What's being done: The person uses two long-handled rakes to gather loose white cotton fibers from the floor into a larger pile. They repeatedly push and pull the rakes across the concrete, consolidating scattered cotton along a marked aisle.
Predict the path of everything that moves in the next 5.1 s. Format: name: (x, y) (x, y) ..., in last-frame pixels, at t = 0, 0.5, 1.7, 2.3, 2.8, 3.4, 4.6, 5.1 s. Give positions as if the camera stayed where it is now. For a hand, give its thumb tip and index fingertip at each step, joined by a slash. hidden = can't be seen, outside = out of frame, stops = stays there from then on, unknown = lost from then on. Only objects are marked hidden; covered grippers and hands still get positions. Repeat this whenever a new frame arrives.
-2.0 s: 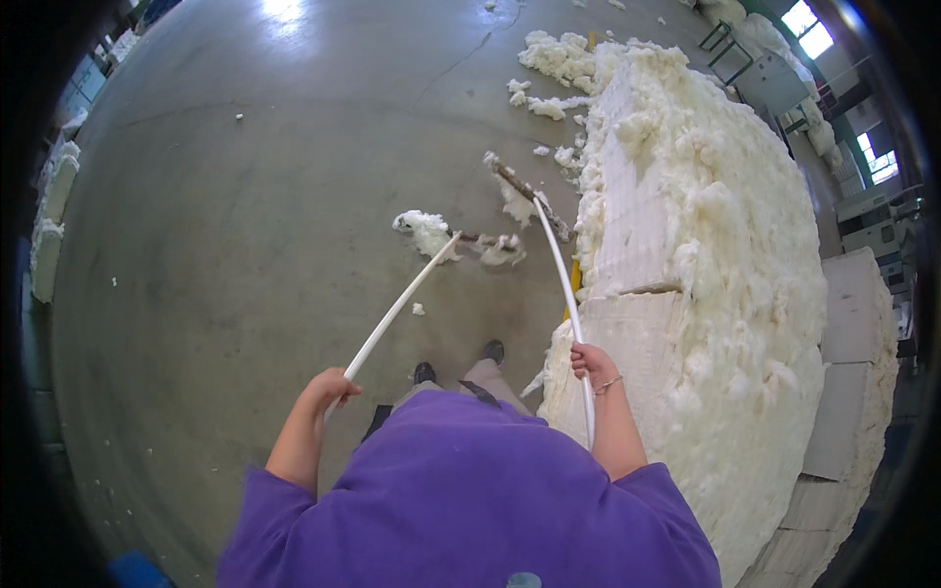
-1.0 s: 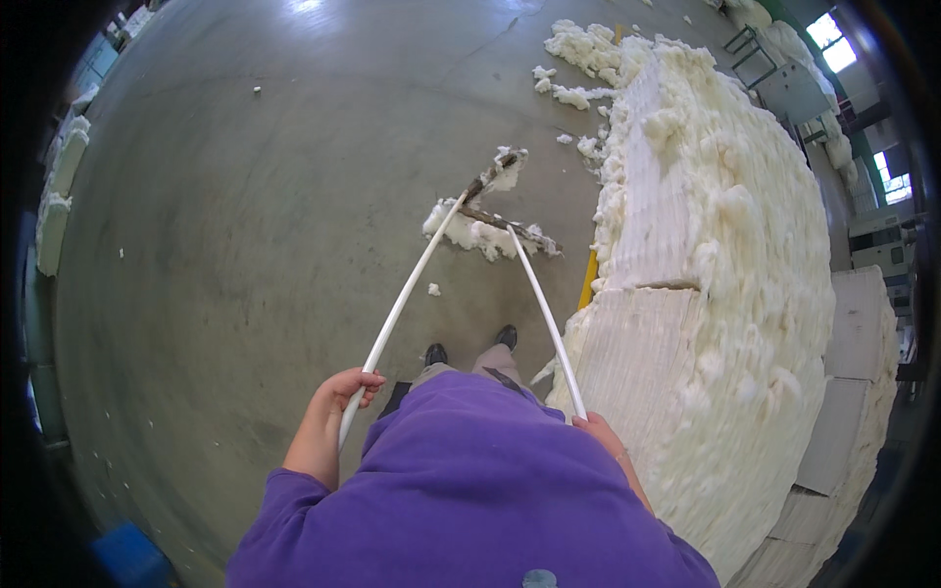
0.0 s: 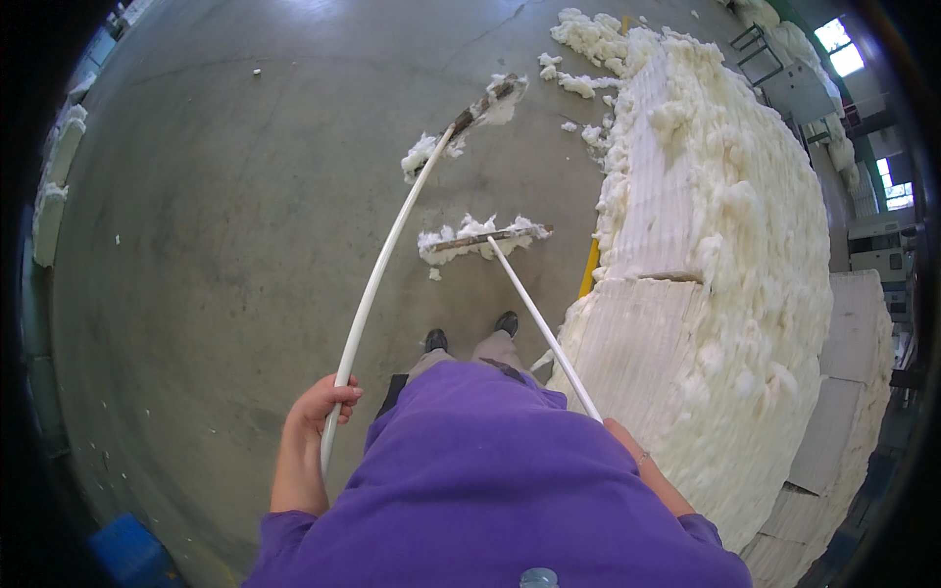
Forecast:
long cream-handled rake: (385, 253) (363, 250) (505, 54) (552, 5) outside outside outside outside
long white-handled rake: (538, 318) (532, 322) (616, 93) (622, 43) (648, 9) (663, 7) outside outside
loose white cotton clumps: (591, 40) (591, 40) (591, 40) (591, 40) outside outside outside (654, 68)
left hand: (358, 393)/(353, 385) (335, 390)/(331, 385) (469, 100)/(466, 101) (524, 15)/(520, 13) outside outside outside outside
right hand: (594, 433)/(599, 433) (571, 426)/(577, 431) (628, 135)/(629, 145) (633, 72)/(635, 80) (655, 22)/(657, 25) (649, 3)/(648, 3) outside outside

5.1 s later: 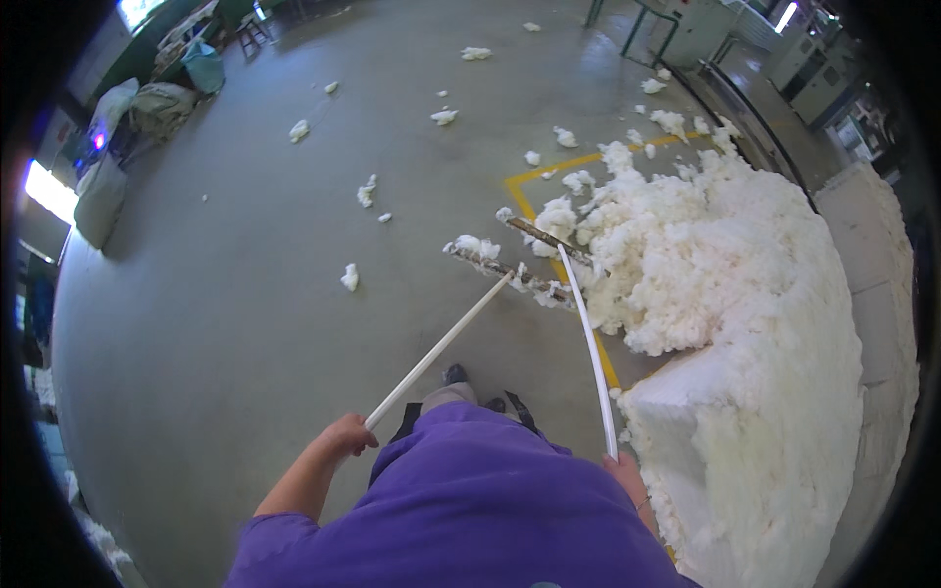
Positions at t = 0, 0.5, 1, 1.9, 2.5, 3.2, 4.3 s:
long cream-handled rake: (444, 343) (337, 355) (307, 273) (314, 131) (303, 90) (287, 82) (407, 29)
long white-handled rake: (588, 332) (494, 302) (430, 216) (421, 81) (356, 44) (327, 47) (450, 21)
left hand: (374, 444)/(367, 440) (333, 449)/(329, 450) (307, 349)/(304, 352) (313, 168)/(310, 170) (300, 109)/(297, 114) (275, 94)/(273, 98) (360, 40)/(360, 42)
right hand: (605, 453)/(609, 462) (543, 396)/(555, 400) (467, 277)/(475, 284) (443, 100)/(450, 106) (382, 46)/(390, 48) (353, 45)/(359, 46) (425, 35)/(427, 40)

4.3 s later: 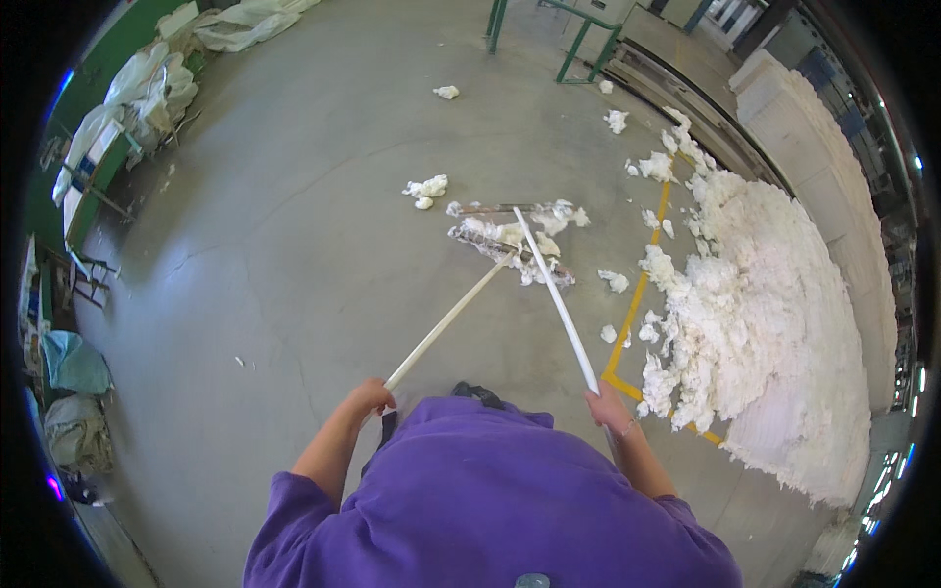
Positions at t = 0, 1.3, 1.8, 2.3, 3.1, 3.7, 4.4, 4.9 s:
long cream-handled rake: (445, 320) (503, 270) (630, 265) (542, 235) (501, 161) (534, 113) (505, 64) (472, 91)
long white-handled rake: (557, 297) (596, 268) (700, 301) (673, 241) (585, 140) (568, 90) (492, 58) (543, 95)
left hand: (393, 407)/(388, 404) (424, 322)/(421, 321) (560, 292)/(556, 290) (466, 290)/(463, 288) (460, 200)/(455, 200) (490, 127)/(482, 135) (480, 64)/(475, 69) (427, 77)/(423, 79)
right hand: (587, 393)/(594, 398) (621, 348)/(623, 358) (689, 369)/(689, 377) (674, 318)/(675, 324) (611, 204)/(613, 212) (594, 124)/(597, 132) (503, 77)/(502, 83) (578, 120)/(582, 126)

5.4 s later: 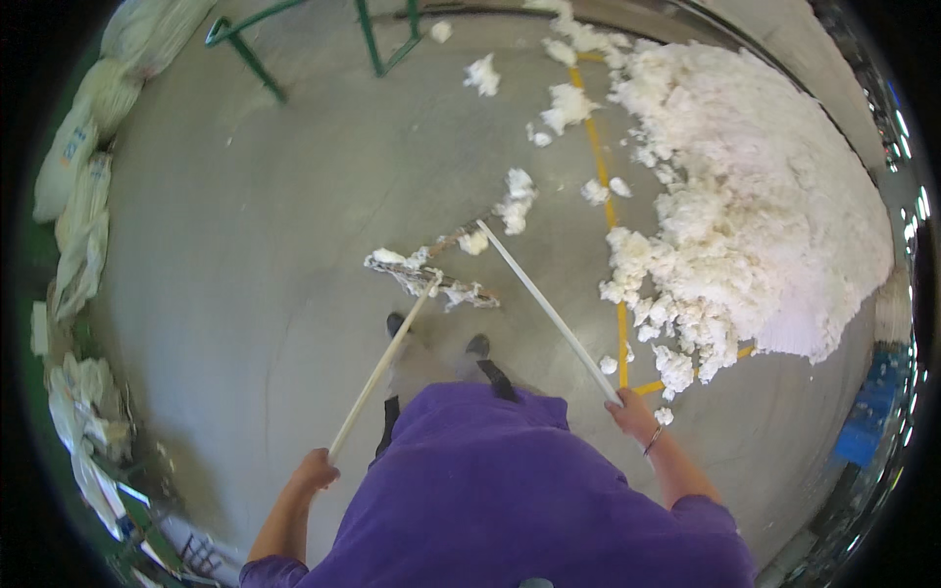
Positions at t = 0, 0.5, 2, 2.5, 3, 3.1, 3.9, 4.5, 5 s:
long cream-handled rake: (387, 357) (520, 217) (535, 1) outside outside outside outside outside outside
long white-handled rake: (545, 306) (635, 227) outside outside outside outside outside (611, 21) (610, 31)
left hand: (334, 475)/(331, 469) (441, 300)/(439, 296) (476, 2)/(469, 5) outside outside outside outside outside outside
right hand: (607, 405)/(617, 405) (640, 349)/(642, 356) outside outside outside (610, 1)/outside (655, 15)/(651, 14) (643, 41)/(644, 46) (633, 53)/(636, 58)

